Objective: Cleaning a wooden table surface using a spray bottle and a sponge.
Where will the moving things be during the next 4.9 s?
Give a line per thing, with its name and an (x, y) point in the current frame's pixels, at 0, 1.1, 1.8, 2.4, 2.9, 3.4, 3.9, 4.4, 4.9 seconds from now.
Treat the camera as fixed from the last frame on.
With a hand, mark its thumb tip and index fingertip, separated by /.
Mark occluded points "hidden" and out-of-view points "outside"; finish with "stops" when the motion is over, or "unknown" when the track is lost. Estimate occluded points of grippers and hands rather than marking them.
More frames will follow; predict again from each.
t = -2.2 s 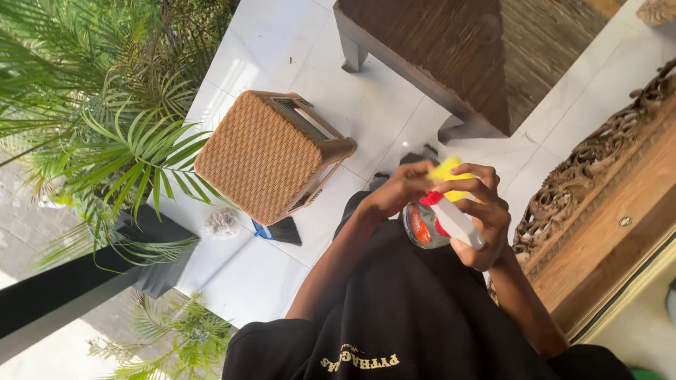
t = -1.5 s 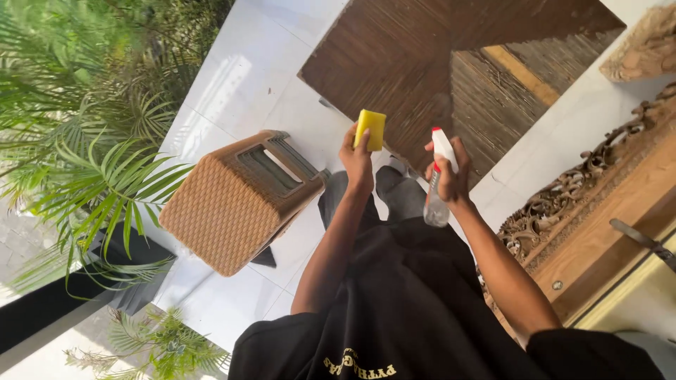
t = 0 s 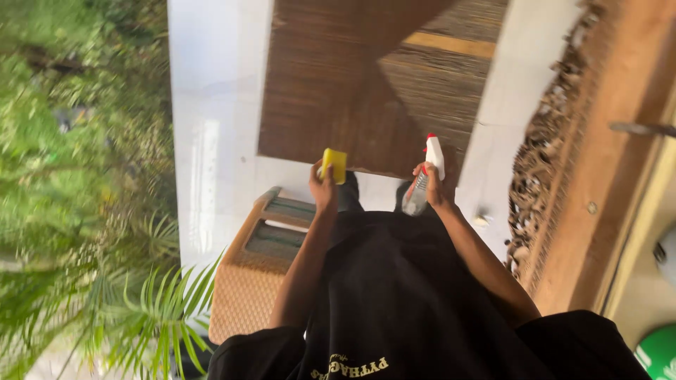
clear spray bottle with white and red trigger: (425, 177) (669, 224) (666, 231) (660, 229) (660, 229) hidden hidden hidden hidden
yellow sponge: (334, 166) (414, 202) (413, 213) (452, 213) (408, 155) (373, 94) (378, 85) (371, 111) (367, 118)
left hand: (330, 164)/(328, 159) (410, 204)/(403, 197) (410, 214)/(403, 207) (443, 218)/(438, 209) (344, 183)/(344, 176) (260, 122)/(256, 125) (260, 121)/(264, 128) (263, 117)/(258, 125) (266, 123)/(263, 132)
right hand: (429, 164)/(431, 148) outside outside (531, 208)/(539, 185) (410, 160)/(418, 155) (367, 100)/(370, 94) (382, 92)/(380, 86) (366, 114)/(367, 108) (359, 118)/(362, 114)

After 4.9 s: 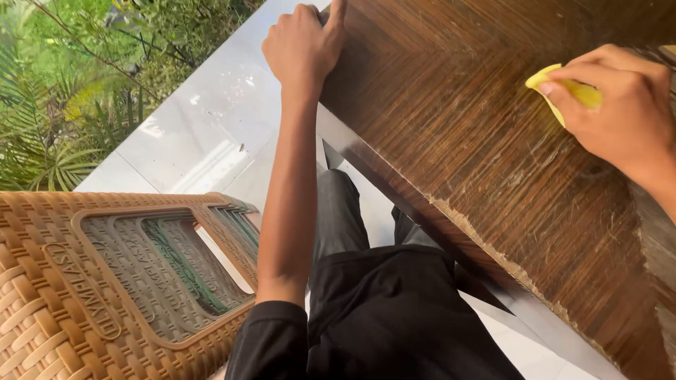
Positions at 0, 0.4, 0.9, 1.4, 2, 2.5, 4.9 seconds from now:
yellow sponge: (562, 91) (516, 121) (498, 131) (498, 75) (418, 73) (421, 102) (358, 30)
left hand: outside/(315, 34) (344, 0)/(317, 33) outside/(316, 30) outside/(317, 41) outside/(318, 35) outside/(316, 37) (290, 10)/(300, 27)
right hand: (543, 84)/(554, 79) (503, 121)/(505, 114) (481, 134)/(484, 122) (485, 73)/(490, 68) (404, 78)/(404, 71) (417, 113)/(412, 103) (353, 18)/(361, 21)

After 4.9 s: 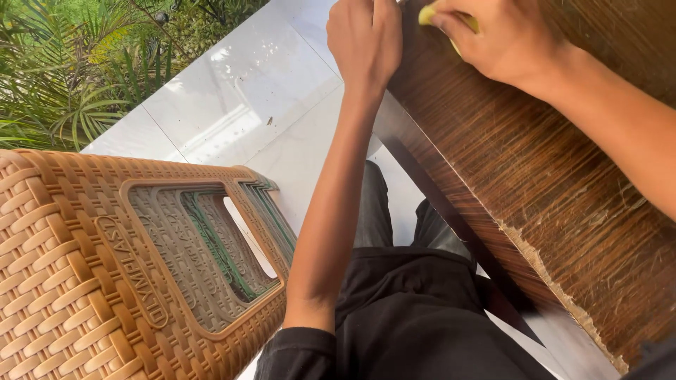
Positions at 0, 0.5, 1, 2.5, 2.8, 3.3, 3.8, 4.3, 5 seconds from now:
yellow sponge: (448, 21) (414, 18) (408, 71) (601, 66) (535, 28) (432, 16) (425, 51) (409, 54) (416, 72)
right hand: (447, 6)/(453, 11) (414, 35)/(417, 32) (393, 63)/(398, 57) (601, 86)/(596, 52) (537, 36)/(526, 14) (435, 16)/(427, 11) (410, 56)/(408, 45) (402, 69)/(403, 61) (406, 69)/(406, 65)

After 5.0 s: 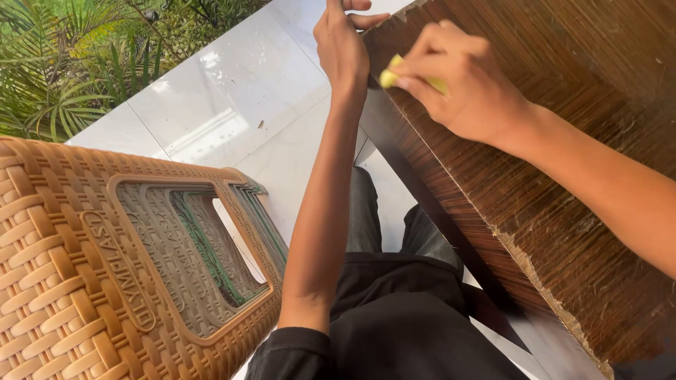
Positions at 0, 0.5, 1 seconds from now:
yellow sponge: (408, 76) (452, 135) (450, 129)
left hand: outside/(364, 8) outside/(359, 10) (354, 17)/(350, 28)
right hand: (398, 73)/(398, 68) (431, 132)/(430, 127) (433, 130)/(435, 127)

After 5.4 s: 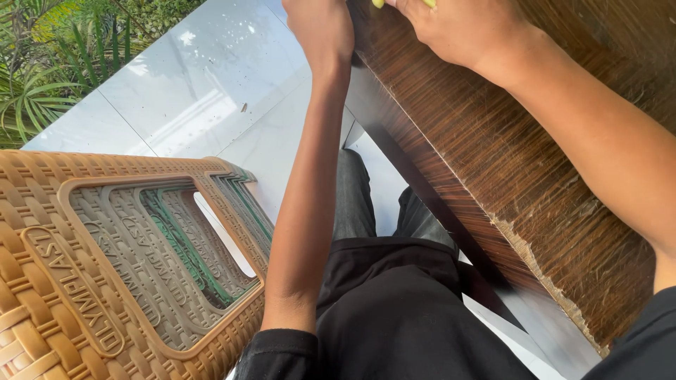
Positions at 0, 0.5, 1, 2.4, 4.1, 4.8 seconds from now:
yellow sponge: hidden hidden hidden (476, 146) outside outside
left hand: outside outside outside/(326, 4) outside outside/(375, 2) outside

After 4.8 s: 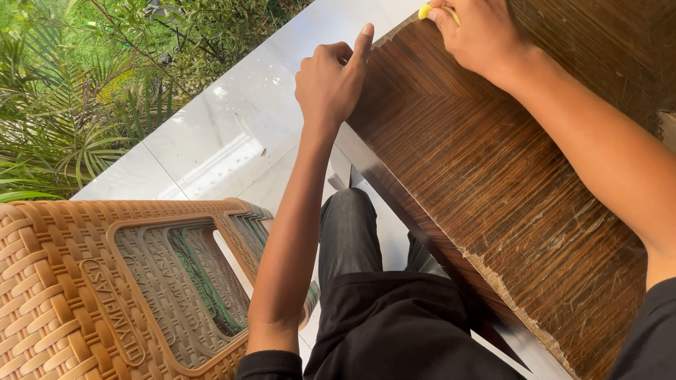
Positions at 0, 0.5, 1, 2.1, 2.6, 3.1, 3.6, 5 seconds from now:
yellow sponge: (437, 13) outside (483, 0) (500, 29) (483, 24) (459, 18) (439, 13) (405, 51)
right hand: (435, 13)/(439, 15) outside outside/(479, 6) outside/(505, 16) (469, 24)/(477, 0) unknown

